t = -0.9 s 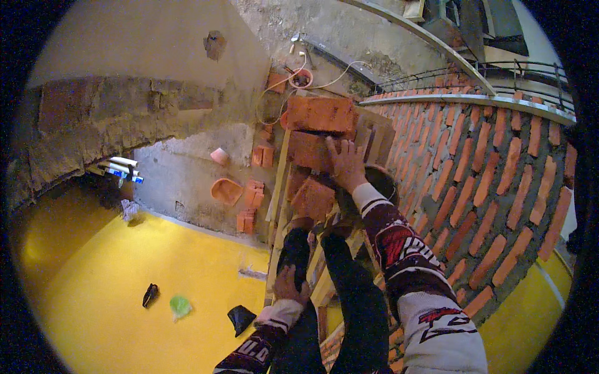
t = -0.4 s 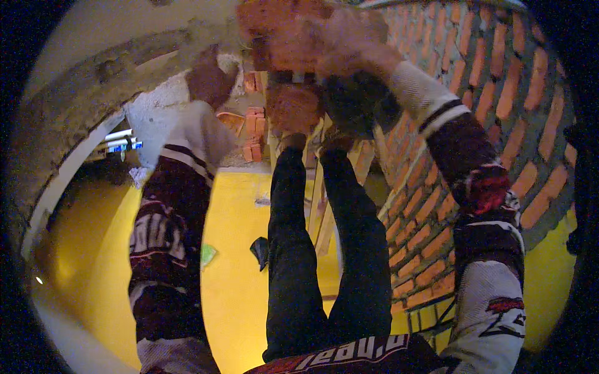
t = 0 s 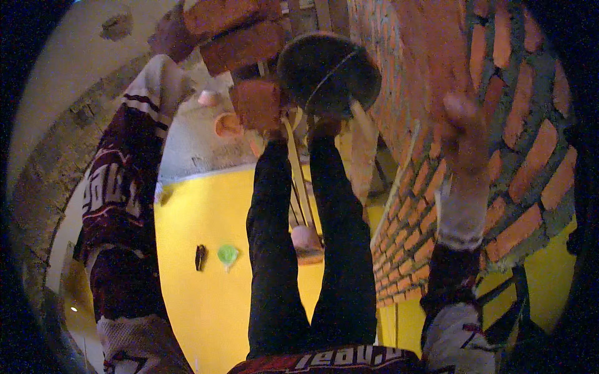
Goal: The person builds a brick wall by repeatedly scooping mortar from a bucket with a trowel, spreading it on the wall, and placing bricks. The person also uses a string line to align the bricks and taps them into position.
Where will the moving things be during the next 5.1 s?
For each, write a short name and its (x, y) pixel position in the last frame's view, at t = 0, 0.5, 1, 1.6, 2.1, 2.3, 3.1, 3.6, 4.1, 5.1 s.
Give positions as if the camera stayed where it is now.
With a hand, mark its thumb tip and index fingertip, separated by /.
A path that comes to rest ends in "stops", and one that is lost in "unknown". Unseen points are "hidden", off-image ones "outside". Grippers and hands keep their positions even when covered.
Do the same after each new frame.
red clay brick: (435, 65) (395, 193) (436, 223) (561, 260) (571, 206) (572, 204) (575, 197) (570, 218) stops
red clay brick: (223, 12) (235, 11) (169, 90) (184, 282) (249, 341) (297, 350) (387, 354) (368, 319) (399, 331) (225, 278)
steel trowel with wooden handle: (356, 110) (356, 110) (356, 110) (356, 110) (356, 110) (356, 110) (356, 110) (356, 110) (356, 110) (326, 107)
left hand: (208, 37)/(187, 8) (214, 25)/outside (166, 111)/(150, 80) (194, 222)/(178, 202) (232, 281)/(221, 273) (259, 293)/(256, 288) (341, 297)/(341, 292) (307, 280)/(305, 252) (358, 316)/(348, 268) (209, 278)/(191, 261)
right hand: (442, 107)/(440, 96) (399, 213)/(397, 208) (406, 258)/(416, 209) (519, 277)/(551, 259) (540, 211)/(565, 200) (540, 205)/(567, 197) (538, 200)/(566, 191) (444, 259)/(479, 228) (357, 310)/(355, 260) (320, 119)/(332, 108)

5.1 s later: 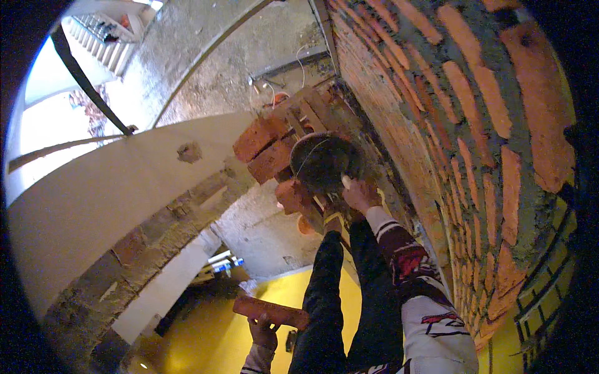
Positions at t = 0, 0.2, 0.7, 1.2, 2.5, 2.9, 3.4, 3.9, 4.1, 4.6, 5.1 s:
red clay brick: (271, 312) (278, 313) (287, 310) (291, 313) (270, 292) (268, 276) (267, 265) (268, 256) (270, 258) (265, 255) (256, 265)
steel trowel with wooden handle: (345, 181) (356, 172) (366, 170) (350, 183) (338, 196) (453, 244) (512, 268) (508, 279) (513, 282) (520, 213) (463, 242)
left hand: (263, 316)/(255, 309) (267, 316)/(266, 309) (279, 316)/(273, 309) (288, 318)/(279, 308) (252, 295)/(267, 286) (252, 278)/(263, 268) (253, 269)/(256, 254) (254, 258)/(257, 244) (255, 258)/(258, 245) (252, 258)/(254, 245) (243, 266)/(246, 255)
right hand: (343, 192)/(352, 180) (351, 180)/(359, 175) (367, 176)/(368, 168) (348, 191)/(353, 186) (357, 215)/(366, 214) (457, 289)/(459, 283) (497, 312)/(509, 304) (494, 315)/(501, 308) (493, 324)/(500, 317) (514, 239)/(521, 234) (436, 241)/(435, 236)

